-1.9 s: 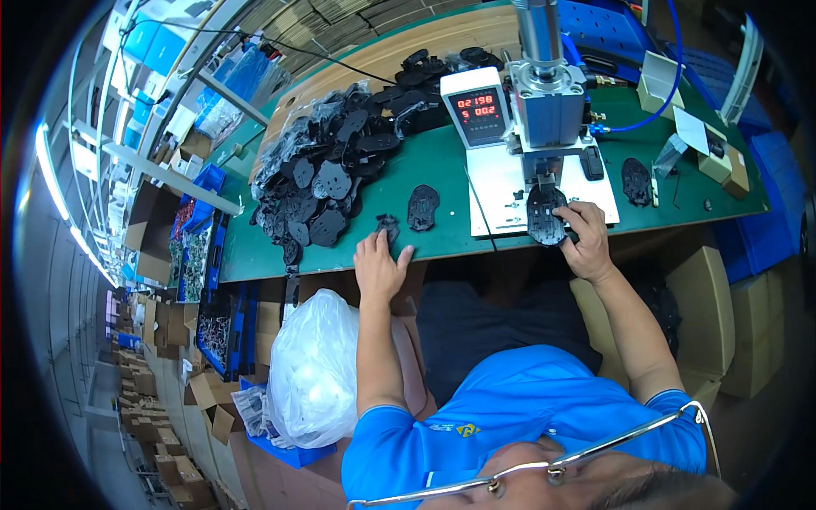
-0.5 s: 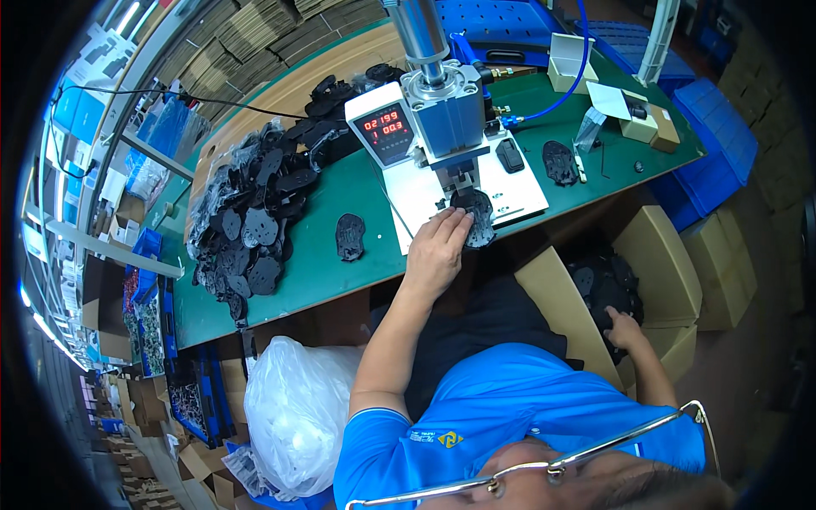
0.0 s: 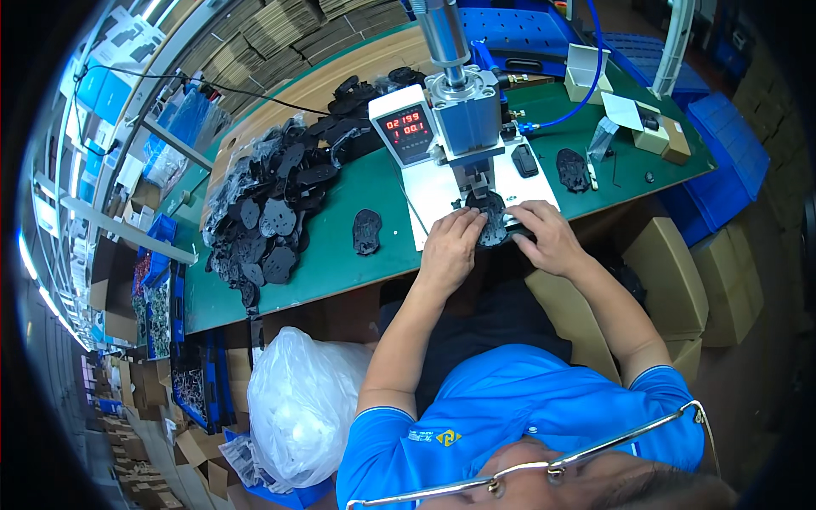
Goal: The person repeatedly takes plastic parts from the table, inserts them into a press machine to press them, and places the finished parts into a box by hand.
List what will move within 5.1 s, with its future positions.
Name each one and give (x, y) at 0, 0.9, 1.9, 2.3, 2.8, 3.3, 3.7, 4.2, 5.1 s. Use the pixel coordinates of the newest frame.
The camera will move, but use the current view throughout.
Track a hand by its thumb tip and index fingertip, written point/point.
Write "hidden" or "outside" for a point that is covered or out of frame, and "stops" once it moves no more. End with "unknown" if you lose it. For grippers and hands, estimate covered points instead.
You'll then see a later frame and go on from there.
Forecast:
black oval plastic part: (488, 219) (484, 219) (493, 209) (594, 261) (594, 288) hidden hidden hidden hidden
black oval plastic part: (366, 232) (377, 246) (430, 241) (485, 214) (487, 215) (495, 221) (487, 219) (482, 219) (501, 206)
black oval plastic part: (279, 264) (279, 264) (279, 264) (279, 264) (279, 264) (279, 264) (279, 264) (286, 262) (419, 247)
left hand: (471, 236)/(483, 214) (399, 274)/(379, 243) (422, 267)/(425, 237) (477, 237)/(486, 213) (483, 237)/(488, 216) (487, 239)/(492, 215) (377, 243)/(346, 226) (290, 271)/(280, 268) (413, 258)/(410, 245)
right hand: (522, 236)/(513, 209) (504, 234)/(495, 211) (510, 220)/(503, 201) (602, 272)/(604, 257) (601, 299)/(606, 274) (518, 232)/(504, 210) (514, 231)/(503, 210) (506, 236)/(495, 214) (507, 221)/(506, 203)

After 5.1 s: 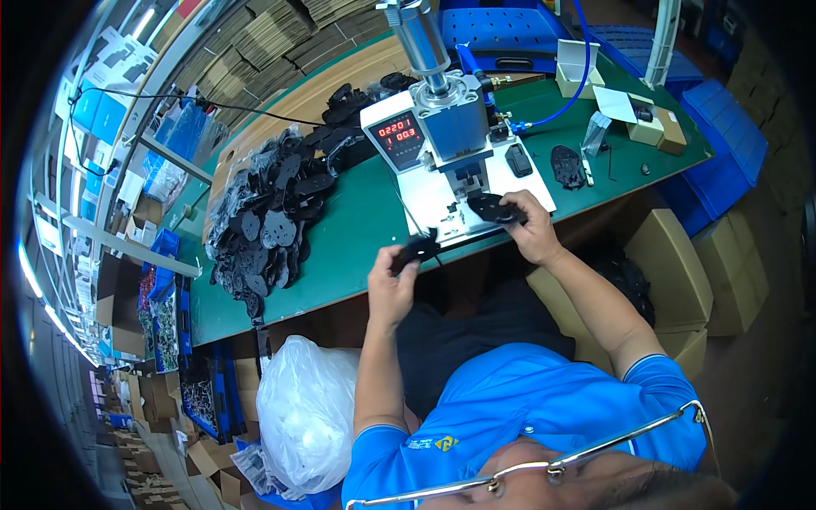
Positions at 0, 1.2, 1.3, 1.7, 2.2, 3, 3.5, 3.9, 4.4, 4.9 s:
black oval plastic part: (416, 252) (482, 219) (483, 219) (483, 223) (479, 222) (481, 219) (514, 210) (526, 208) (509, 218) (483, 215)
black oval plastic part: hidden hidden hidden hidden hidden (282, 293) (282, 293) (282, 293) (282, 293) (263, 303)
left hand: (411, 264)/(407, 251) (468, 242)/(475, 214) (467, 243)/(475, 215) (472, 252)/(471, 218) (282, 256)/(249, 262) (338, 256)/(318, 241) (337, 252)/(304, 246) (330, 256)/(304, 253) (304, 268)/(278, 267) (271, 299)/(260, 299)
right hand: (502, 222)/(501, 204) (526, 241)/(517, 210) (512, 238)/(500, 209) (510, 232)/(495, 210) (505, 232)/(493, 209) (513, 226)/(496, 205) (545, 214)/(524, 192) (548, 216)/(538, 195) (529, 221)/(519, 203) (508, 223)/(497, 204)

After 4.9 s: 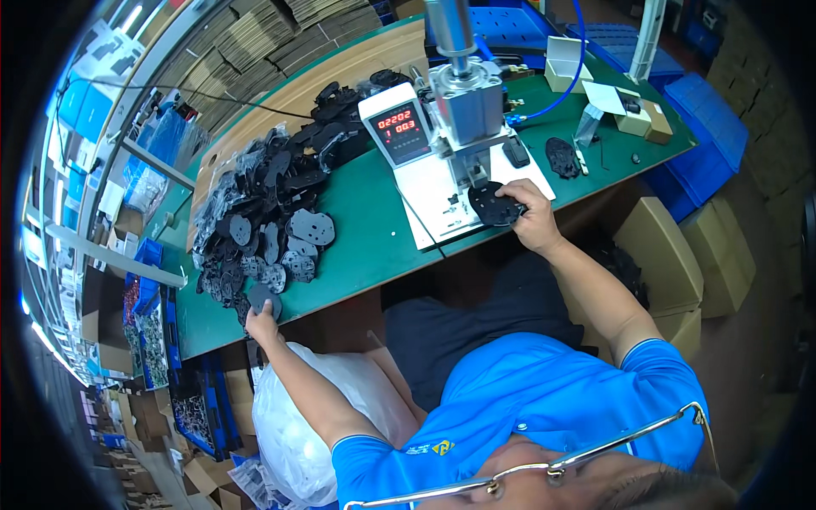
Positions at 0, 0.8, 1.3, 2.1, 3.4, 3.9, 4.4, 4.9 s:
black oval plastic part: (495, 204) (595, 274) hidden hidden hidden hidden hidden hidden
black oval plastic part: (264, 301) (492, 222) (492, 215) (496, 213) (492, 212) (490, 213) (559, 228) (598, 280)
black oval plastic part: (312, 227) (312, 227) (312, 227) (312, 227) (372, 237) (367, 242) (487, 216) (493, 209)
left hand: (273, 296)/(260, 297) (470, 236)/(487, 213) (472, 230)/(483, 202) (415, 244)/(396, 223) (367, 248)/(366, 237) (372, 247)/(367, 239) (471, 238)/(483, 215) (485, 225)/(492, 204)
right hand: (515, 214)/(505, 196) (612, 284)/(606, 258) (527, 232)/(517, 204) (514, 225)/(504, 203) (505, 224)/(498, 203) (501, 225)/(497, 203) (564, 239)/(562, 219) (614, 296)/(612, 271)

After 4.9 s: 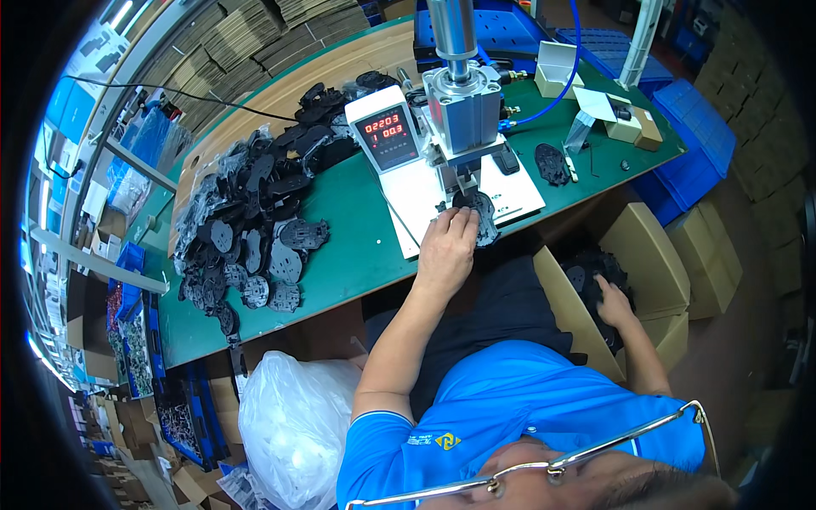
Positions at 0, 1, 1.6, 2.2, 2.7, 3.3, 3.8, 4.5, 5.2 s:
black oval plastic part: (477, 217) (478, 219) (475, 220) (475, 218) (531, 228) (589, 284) hidden hidden hidden
black oval plastic part: (286, 297) (286, 297) (353, 286) (412, 274) (481, 224) (477, 215) stops
black oval plastic part: (303, 235) (303, 235) (303, 235) (303, 235) (303, 235) (303, 235) (303, 235) (314, 234) (358, 231)
left hand: (467, 234)/(475, 211) (362, 271)/(335, 252) (363, 308)/(359, 285) (396, 286)/(396, 272) (453, 247)/(469, 225) (468, 238)/(475, 218) (459, 239)/(472, 218) (328, 246)/(306, 219) (361, 235)/(360, 232)
right hand: (601, 299)/(598, 273) (500, 229)/(487, 206) (502, 233)/(484, 209) (490, 231)/(482, 210) (540, 241)/(538, 220) (605, 301)/(603, 277) (503, 233)/(490, 204) (498, 231)/(486, 209) (490, 233)/(482, 212)

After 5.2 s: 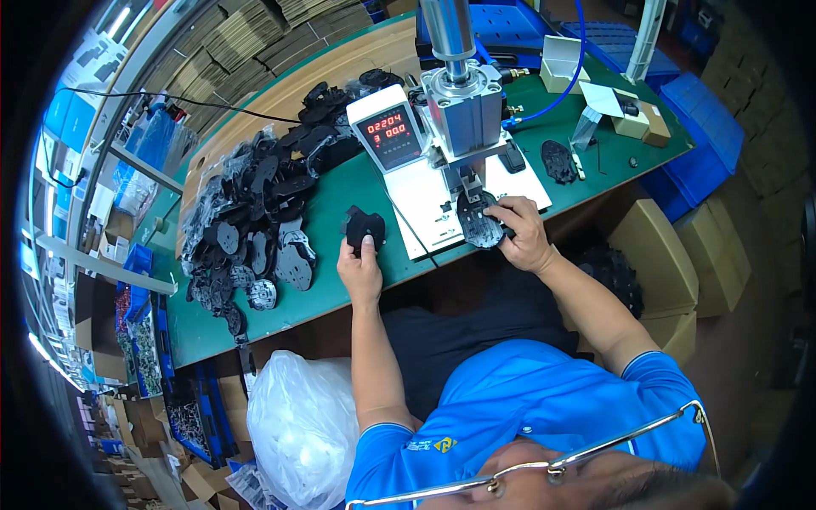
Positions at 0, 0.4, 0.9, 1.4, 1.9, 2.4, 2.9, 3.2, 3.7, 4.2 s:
black oval plastic part: (481, 218) (481, 217) (479, 217) (568, 235) (596, 281) hidden hidden hidden hidden hidden
black oval plastic part: (363, 231) (364, 233) (375, 239) (480, 219) (484, 216) (486, 223) (478, 218) (484, 218) (481, 217) (499, 202)
black oval plastic part: (293, 266) (293, 266) (293, 266) (293, 266) (293, 266) (293, 266) (287, 264) (309, 257) (383, 253) (435, 235)
left hand: (367, 234)/(366, 231) (365, 235)/(364, 231) (374, 247)/(372, 239) (459, 239)/(479, 217) (472, 235)/(481, 215) (471, 238)/(480, 216) (304, 256)/(269, 259) (310, 259)/(288, 254) (375, 255)/(370, 241) (421, 256)/(427, 237)
right hand: (497, 232)/(489, 210) (497, 231)/(490, 210) (494, 230)/(488, 210) (575, 248)/(575, 230) (610, 299)/(611, 277) (513, 232)/(497, 209) (498, 229)/(490, 208) (504, 231)/(494, 210) (498, 233)/(489, 213) (508, 218)/(503, 201)

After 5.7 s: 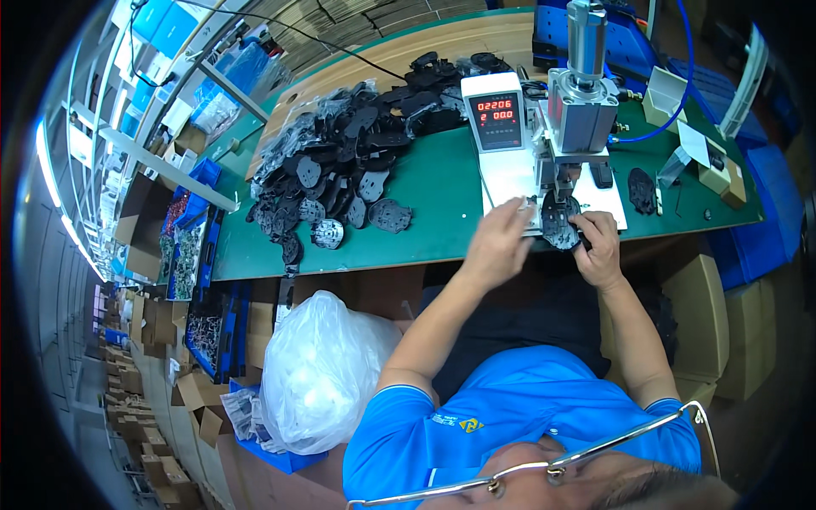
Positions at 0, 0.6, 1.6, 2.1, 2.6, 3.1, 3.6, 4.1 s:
black oval plastic part: (560, 221) (559, 219) (576, 220) (647, 319) hidden hidden hidden hidden
black oval plastic part: (390, 215) (434, 236) (535, 224) (564, 220) stops
black oval plastic part: (372, 185) (372, 185) (372, 185) (372, 185) (372, 185) (372, 185) (368, 178) (427, 223)
left hand: (522, 237)/(526, 206) (449, 264)/(430, 235) (508, 245)/(530, 219) (536, 237)/(562, 217) (537, 237)/(562, 217) (541, 245)/(553, 217) (373, 190)/(367, 187) (417, 215)/(411, 207)
right hand: (580, 241)/(574, 218) (575, 240)/(573, 218) (593, 235)/(588, 218) (653, 326)/(658, 313) (616, 275)/(622, 249) (581, 239)/(573, 215) stops

